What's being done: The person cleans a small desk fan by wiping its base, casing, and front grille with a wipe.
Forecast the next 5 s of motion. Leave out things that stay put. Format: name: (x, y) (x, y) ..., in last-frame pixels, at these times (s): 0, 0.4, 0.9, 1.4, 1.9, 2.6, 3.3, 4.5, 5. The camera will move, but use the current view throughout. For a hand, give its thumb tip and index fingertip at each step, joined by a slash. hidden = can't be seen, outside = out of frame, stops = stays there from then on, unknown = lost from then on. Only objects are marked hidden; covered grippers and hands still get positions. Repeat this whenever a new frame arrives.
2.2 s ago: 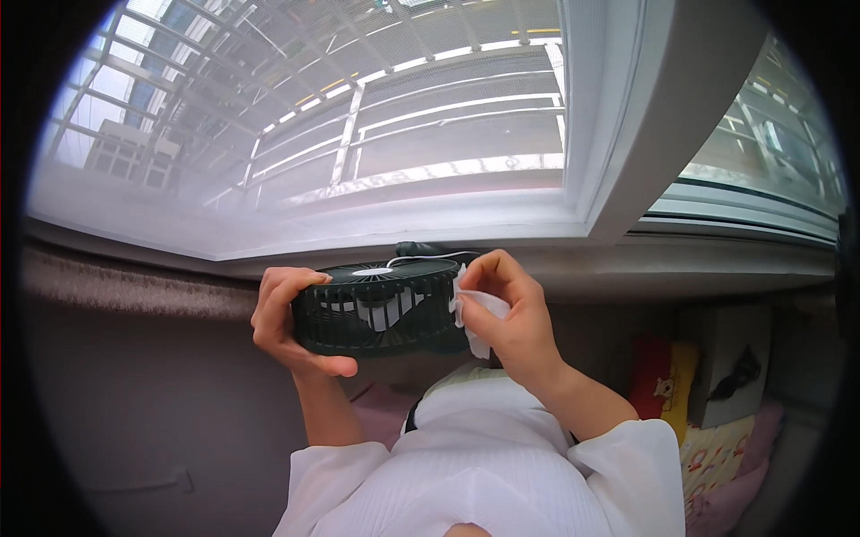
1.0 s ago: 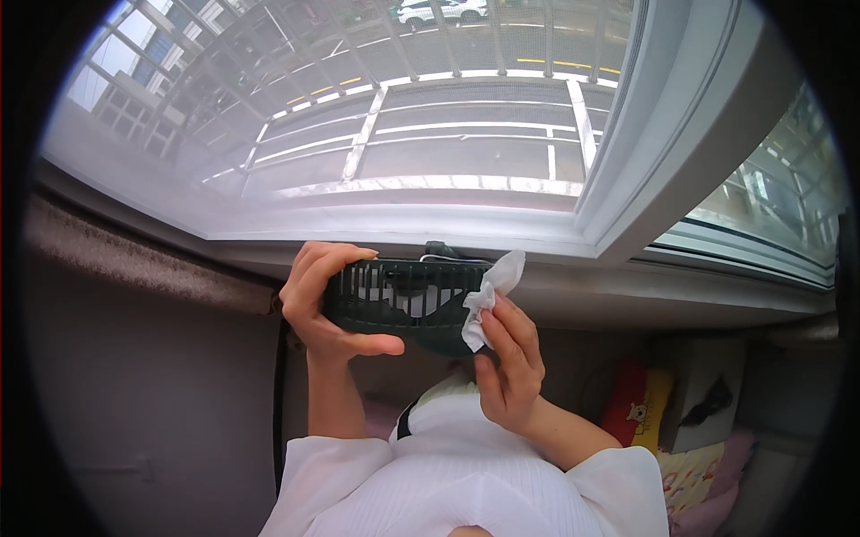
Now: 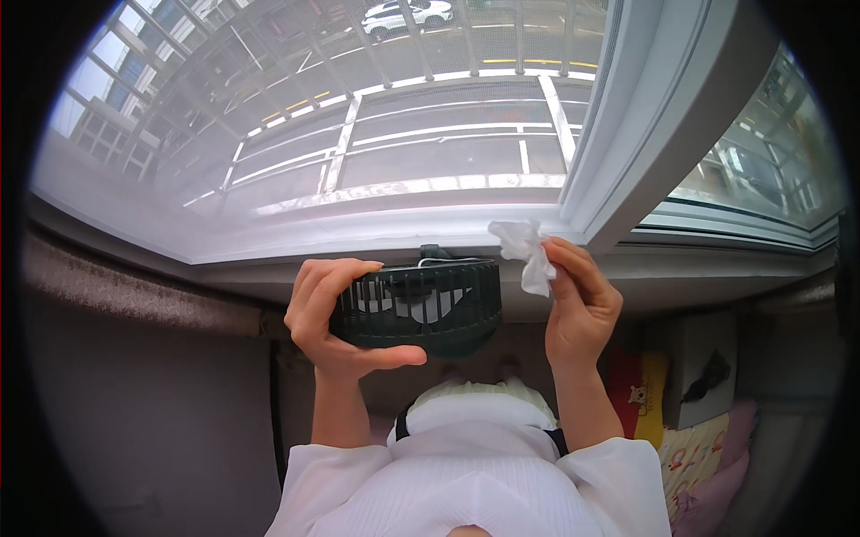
white wipe: (527, 252) (485, 266) (494, 263) (494, 268) (493, 298) (501, 266) (492, 262) (510, 289) (513, 275)
left hand: (441, 341)/(372, 269) (445, 339)/(376, 266) (451, 348)/(379, 270) (453, 346)/(384, 278) (454, 339)/(382, 268) (460, 344)/(390, 267) (457, 342)/(390, 276) (458, 340)/(391, 276) (453, 351)/(386, 268)
right hand: (540, 274)/(539, 253) (491, 284)/(488, 273) (496, 282)/(496, 274) (498, 280)/(501, 272) (485, 319)/(491, 309) (494, 274)/(500, 264) (497, 291)/(494, 277) (495, 312)/(498, 305) (498, 310)/(500, 299)

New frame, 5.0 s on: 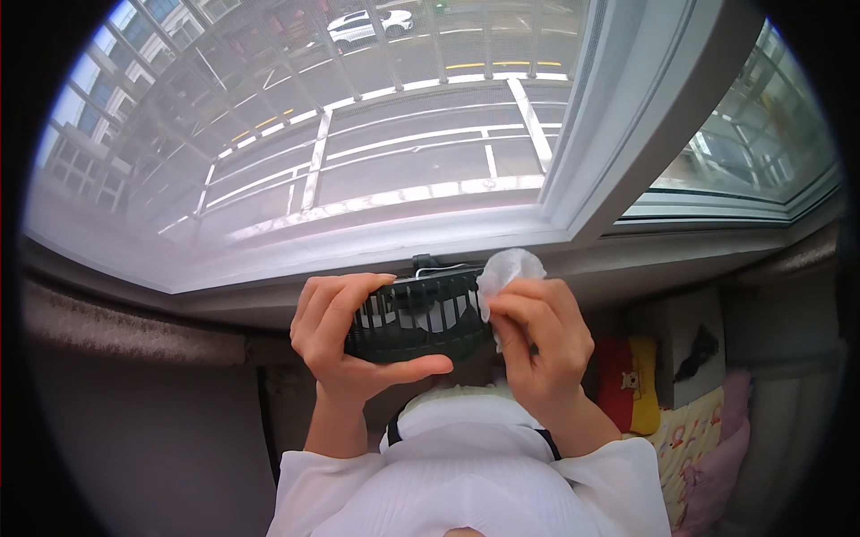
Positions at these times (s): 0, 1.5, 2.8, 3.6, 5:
white wipe: (507, 277) (509, 274) (491, 289) (483, 249) (505, 335)
left hand: (456, 357)/(380, 282) (467, 348)/(391, 288) (460, 352)/(386, 291) (404, 325)/(358, 267) (415, 367)/(413, 342)
right hand: (495, 312)/(497, 301) (513, 290)/(517, 280) (488, 315)/(489, 308) (492, 269)/(496, 264) (479, 382)/(501, 305)

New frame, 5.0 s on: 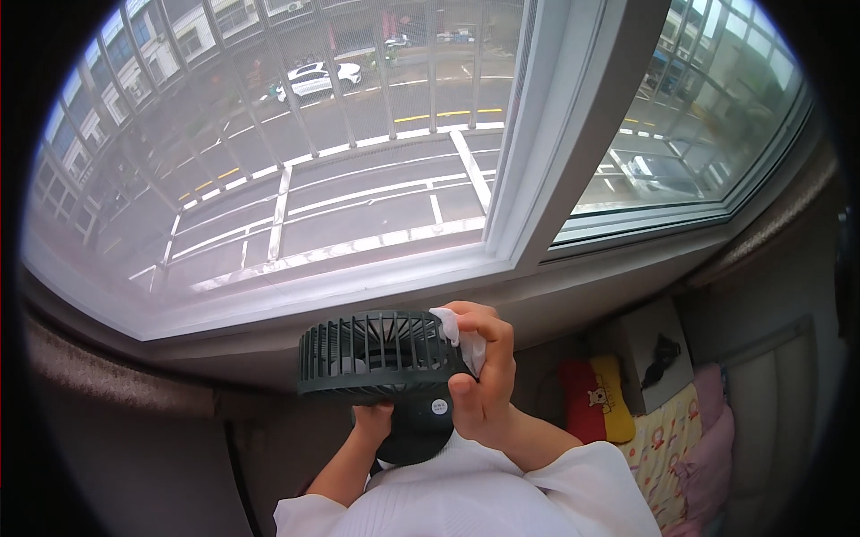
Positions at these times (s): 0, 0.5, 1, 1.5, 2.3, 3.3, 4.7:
small dark green desk fan: (386, 365) (384, 363) (370, 363) (376, 364) (362, 366) (379, 334) (382, 334)
white wipe: (461, 338) (454, 325) (411, 358) (420, 350) (420, 353) (441, 359) (458, 324)
left hand: (386, 399)/(381, 377) (377, 418)/(382, 380) (327, 390)/(368, 347) (330, 389)/(371, 351) (312, 389)/(361, 341) (346, 390)/(386, 343) (384, 397)/(390, 346)
right hand: (445, 377)/(455, 317) (465, 340)/(449, 304) (416, 364)/(414, 356) (418, 356)/(420, 348) (425, 360)/(416, 353) (417, 383)/(434, 355) (451, 341)/(449, 334)

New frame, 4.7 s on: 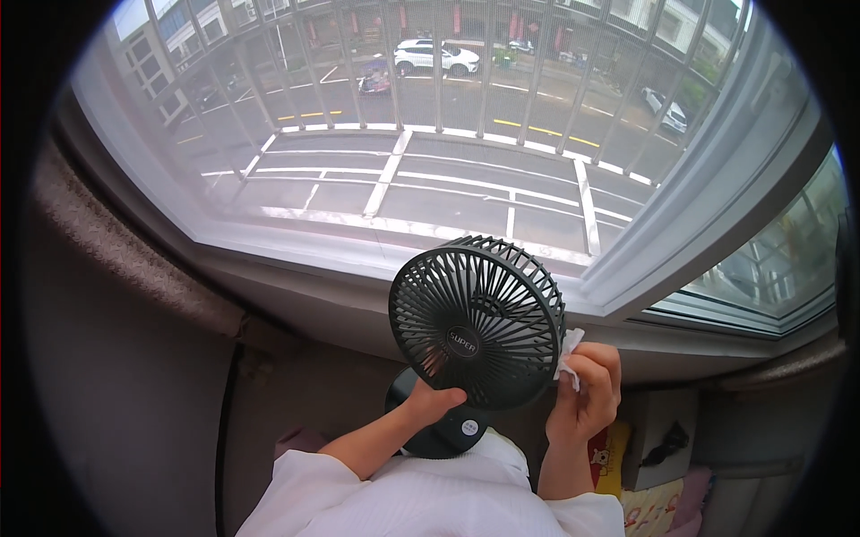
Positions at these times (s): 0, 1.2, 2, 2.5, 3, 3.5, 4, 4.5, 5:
small dark green desk fan: (470, 333) (479, 330) (474, 306) (442, 261) (475, 280) (488, 283) (479, 286) (492, 291) (486, 293)
white wipe: (570, 356) (581, 349) (591, 333) (589, 343) (580, 344) (574, 300) (539, 295) (560, 292) (577, 284)
left hand: (454, 395)/(469, 346) (450, 388)/(464, 333) (474, 361)/(449, 315) (450, 317)/(432, 272) (478, 329)/(459, 292) (490, 336)/(470, 292) (489, 344)/(477, 302) stops
right hand: (555, 368)/(560, 362) (571, 356)/(573, 353) (585, 349)/(609, 326) (587, 360)/(606, 346) (575, 360)/(596, 345) (564, 321)/(575, 300) (519, 318)/(516, 299) (547, 309)/(552, 293) (560, 309)/(570, 294)

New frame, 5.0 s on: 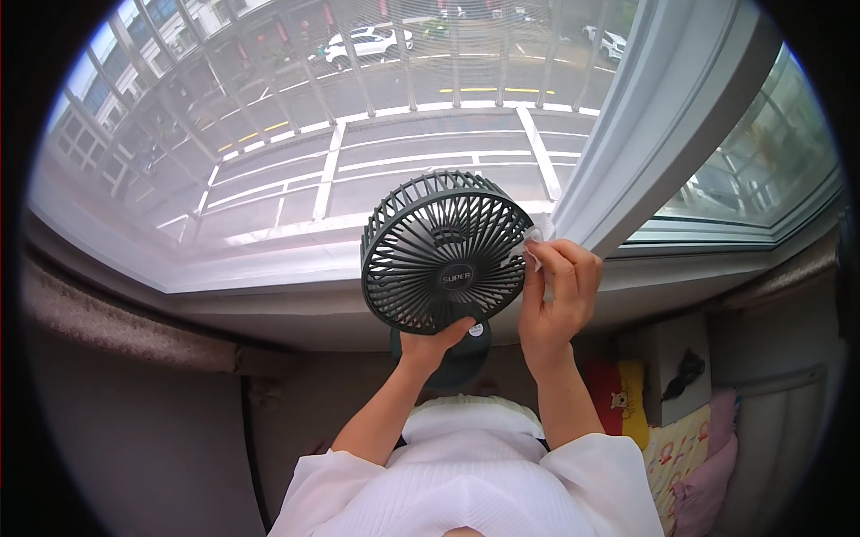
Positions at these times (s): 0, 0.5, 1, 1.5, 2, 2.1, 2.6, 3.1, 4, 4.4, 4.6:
white wipe: (533, 236) (534, 249) (527, 264) (521, 266) (531, 265) (515, 272) (516, 272) (504, 271) (521, 268) (514, 274) (538, 266)
right hand: (522, 266)/(528, 248) (513, 278)/(515, 261) (513, 287)/(516, 270) (509, 287)/(513, 275) (519, 281)/(527, 272) (506, 287)/(510, 283) (513, 285)/(521, 278) (500, 287)/(502, 279) (517, 295)/(514, 276) (516, 298)/(514, 278) (533, 291)/(533, 272)

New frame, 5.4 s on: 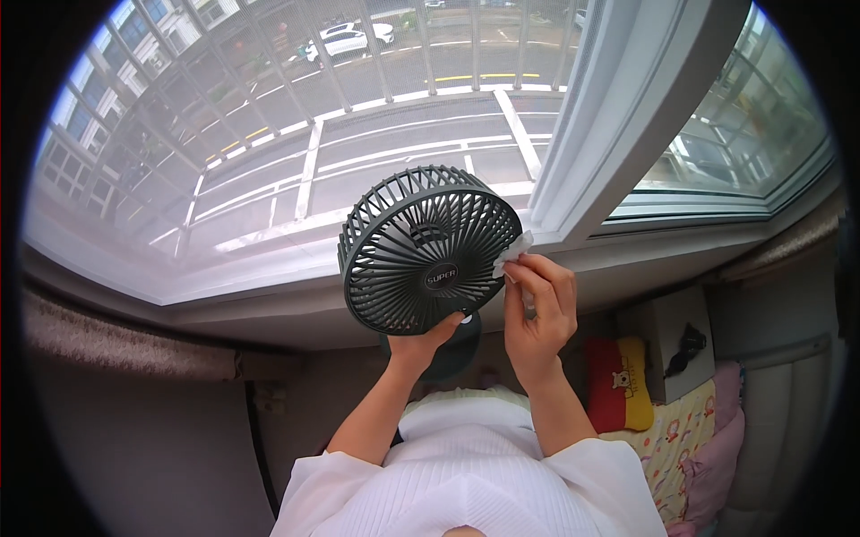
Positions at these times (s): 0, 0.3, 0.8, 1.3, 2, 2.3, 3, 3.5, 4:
small dark green desk fan: (431, 263) (434, 261) (434, 257) (433, 258) (449, 249) (453, 251) (448, 240) (455, 236) (440, 244)
white wipe: (513, 252) (492, 261) (490, 257) (489, 254) (510, 266) (498, 275) (526, 259) (507, 268) (508, 266)
left hand: (455, 318)/(421, 275) (459, 317)/(427, 275) (460, 313)/(428, 270) (459, 308)/(430, 272) (473, 300)/(444, 270) (476, 306)/(445, 272) (479, 294)/(438, 264) (484, 296)/(454, 265) (478, 305)/(453, 275)
right hand: (512, 277)/(510, 266) (491, 277)/(490, 264) (491, 274)/(490, 259) (490, 274)/(486, 261) (502, 286)/(497, 276) (500, 286)/(492, 280) (529, 281)/(527, 270) (505, 288)/(504, 276) (502, 284)/(504, 274)

